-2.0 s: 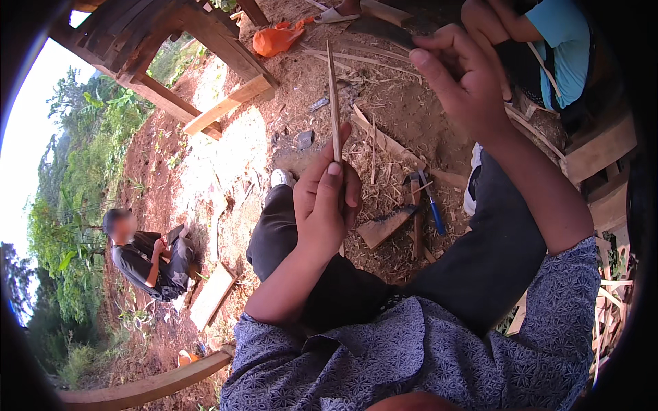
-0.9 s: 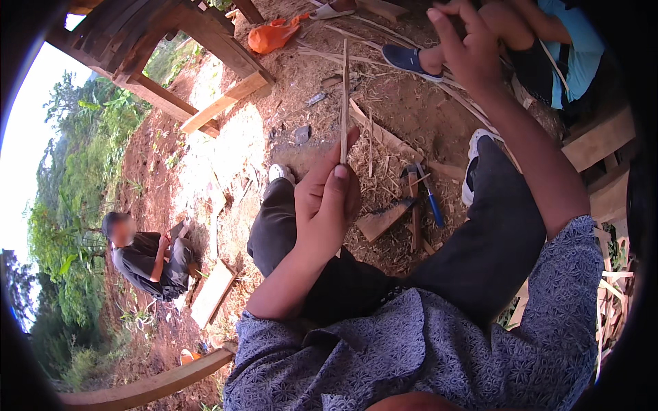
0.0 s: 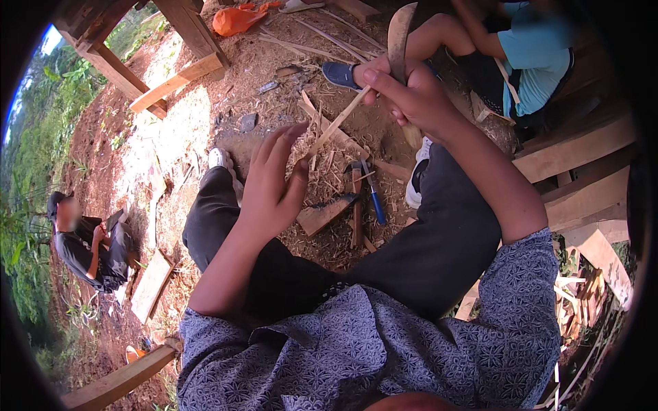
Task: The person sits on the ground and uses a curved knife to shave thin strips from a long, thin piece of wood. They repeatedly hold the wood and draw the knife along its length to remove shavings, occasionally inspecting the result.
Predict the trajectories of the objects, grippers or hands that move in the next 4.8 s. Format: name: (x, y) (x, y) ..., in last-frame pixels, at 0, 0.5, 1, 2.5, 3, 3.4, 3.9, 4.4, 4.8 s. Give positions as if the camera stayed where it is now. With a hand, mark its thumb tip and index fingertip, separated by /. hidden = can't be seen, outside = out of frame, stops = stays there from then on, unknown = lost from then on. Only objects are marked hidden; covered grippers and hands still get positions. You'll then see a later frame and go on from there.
thin wooden stick: (335, 124) (267, 97) (324, 73) (278, 58) (318, 50) (314, 57) (347, 50) (342, 51) (333, 53)
curved knife with wooden handle: (399, 74) (359, 120) (347, 133) (304, 96) (352, 56) (476, 20) (368, 40) (369, 26) (496, 30)
left hand: (302, 158)/(309, 132) (318, 136)/(334, 127) (307, 139)/(321, 154) (270, 145)/(296, 176) (292, 146)/(301, 179) (290, 164)/(307, 194) (319, 157)/(335, 189) (313, 133)/(320, 165) (303, 164)/(314, 189)
right hand: (364, 74)/(374, 90) (328, 141)/(334, 143) (351, 131)/(346, 110) (310, 115)/(312, 87) (350, 73)/(359, 49) (477, 12)/(477, 12) (366, 57)/(378, 43) (372, 41)/(382, 27) (499, 17)/(497, 23)

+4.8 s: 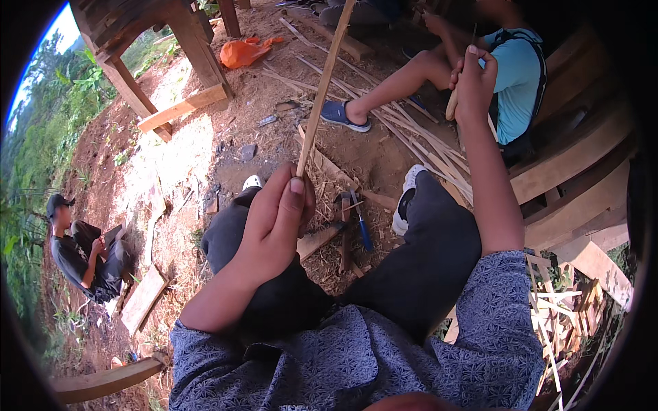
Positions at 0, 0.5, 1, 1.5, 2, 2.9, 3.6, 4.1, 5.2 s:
thin wooden stick: (322, 92) (294, 95) (320, 101) (302, 106) (307, 109) (323, 112) (347, 123) (317, 107) (301, 114)
curved knife with wooden handle: (469, 60) (314, 146) (349, 83) (343, 107) (337, 113) (405, 72) (440, 69) (329, 155) (320, 159)
left hand: (297, 179)/(306, 201) (292, 166)/(307, 187) (310, 178)/(322, 194) (290, 178)/(303, 199) (301, 178)/(312, 197) (308, 193)/(319, 213) (317, 197)/(326, 224) (301, 179)/(314, 206) (301, 176)/(305, 209)
right hand: (470, 47)/(470, 53) (318, 162)/(329, 149) (349, 96)/(358, 87) (346, 120)/(357, 110) (336, 124)/(349, 122) (402, 64)/(406, 64) (442, 58)/(442, 67) (333, 169)/(343, 155) (322, 174)/(335, 158)

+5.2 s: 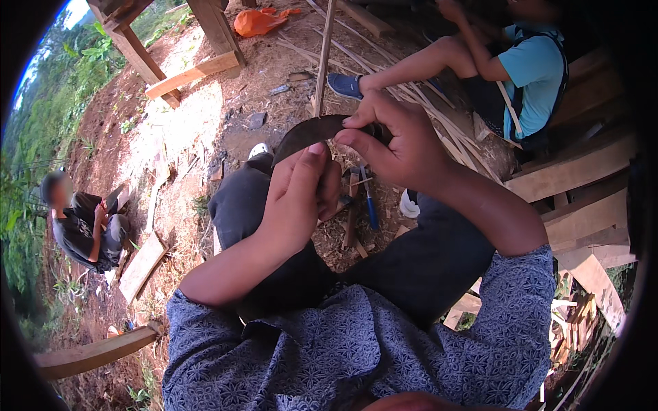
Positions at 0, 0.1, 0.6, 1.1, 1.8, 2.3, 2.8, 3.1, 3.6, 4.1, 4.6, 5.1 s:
thin wooden stick: (323, 77) (324, 75) (325, 76) (348, 101) (353, 98) (334, 89) (334, 83) (357, 104) (334, 90) (346, 89) (364, 104) (336, 86)
curved knife with wooden handle: (339, 126) (342, 123) (357, 81) (435, 60) (394, 69) (378, 85) (357, 98) (413, 44) (377, 84) (379, 72) (493, 51) (360, 107)
left hand: (317, 142)/(319, 178) (321, 139)/(324, 176) (322, 146)/(325, 181) (325, 173)/(318, 206) (335, 166)/(329, 200) (315, 162)/(319, 195) (321, 154)/(324, 187) (338, 176)/(337, 208) (317, 168)/(330, 183) (329, 166)/(335, 193) (331, 194)/(331, 220) (318, 168)/(320, 205)
right hand: (340, 142)/(356, 127) (343, 137)/(359, 123) (353, 93)/(369, 82) (429, 42)/(432, 51) (398, 70)/(407, 68) (379, 99)/(391, 96) (355, 107)/(373, 100) (405, 44)/(415, 50) (380, 95)/(390, 90) (373, 86)/(389, 81) (497, 37)/(497, 48) (358, 119)/(374, 109)

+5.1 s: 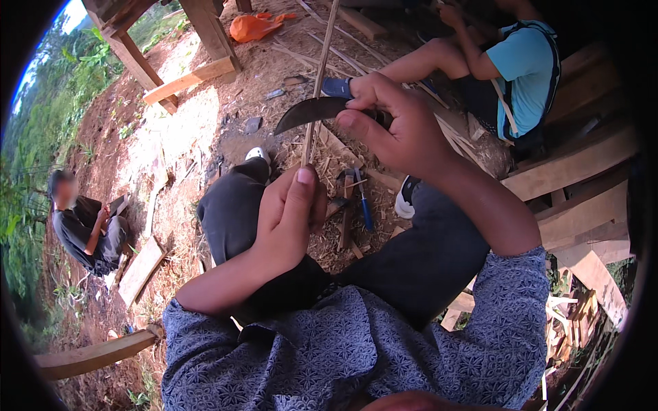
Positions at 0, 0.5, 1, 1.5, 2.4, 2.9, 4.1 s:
thin wooden stick: (319, 87) (390, 152) (342, 106) (386, 144) (336, 94) (360, 111) (316, 115)
curved knife with wooden handle: (343, 107) (491, 43) (375, 77) (491, 56) (373, 79) (508, 59) (368, 80)
left hand: (302, 167)/(307, 203) (345, 220)/(340, 248) (318, 186)/(324, 218) (344, 213)/(332, 246) (318, 177)/(324, 203) (327, 202)/(330, 219) (302, 200)/(309, 226)
right hand: (341, 119)/(357, 109) (482, 23)/(489, 35) (375, 89)/(385, 88) (492, 42)/(492, 53) (368, 89)/(383, 83) (513, 41)/(510, 51) (371, 82)/(379, 85)

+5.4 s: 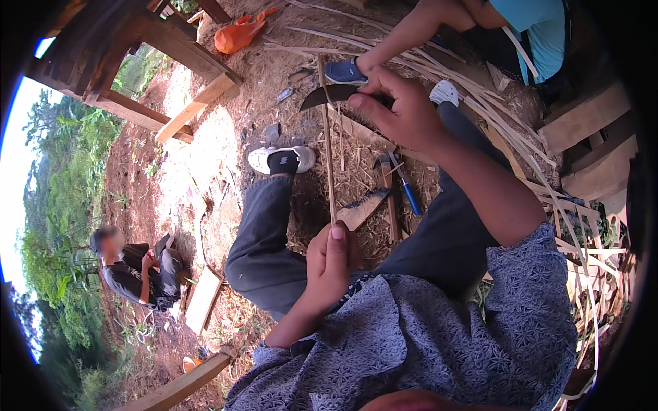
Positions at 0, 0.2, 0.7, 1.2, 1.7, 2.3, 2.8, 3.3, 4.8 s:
thin wooden stick: (328, 149) (358, 184) (342, 219) (333, 234) (328, 214) (331, 215) stops
curved knife with wooden handle: (354, 94) (459, 42) (375, 146) (398, 181) (385, 200) (357, 221) stops
left hand: (337, 225)/(347, 254) (355, 265)/(358, 284) (330, 253)/(326, 248) (320, 247)/(315, 250) (312, 211)/(312, 214) (322, 214)/(321, 212) stops
right hand: (352, 103)/(367, 97) (449, 9)/(454, 16) (372, 150)/(372, 145) (393, 179)/(392, 181) (385, 210)/(381, 195) (357, 225)/(353, 218) (358, 225)/(358, 220) stops

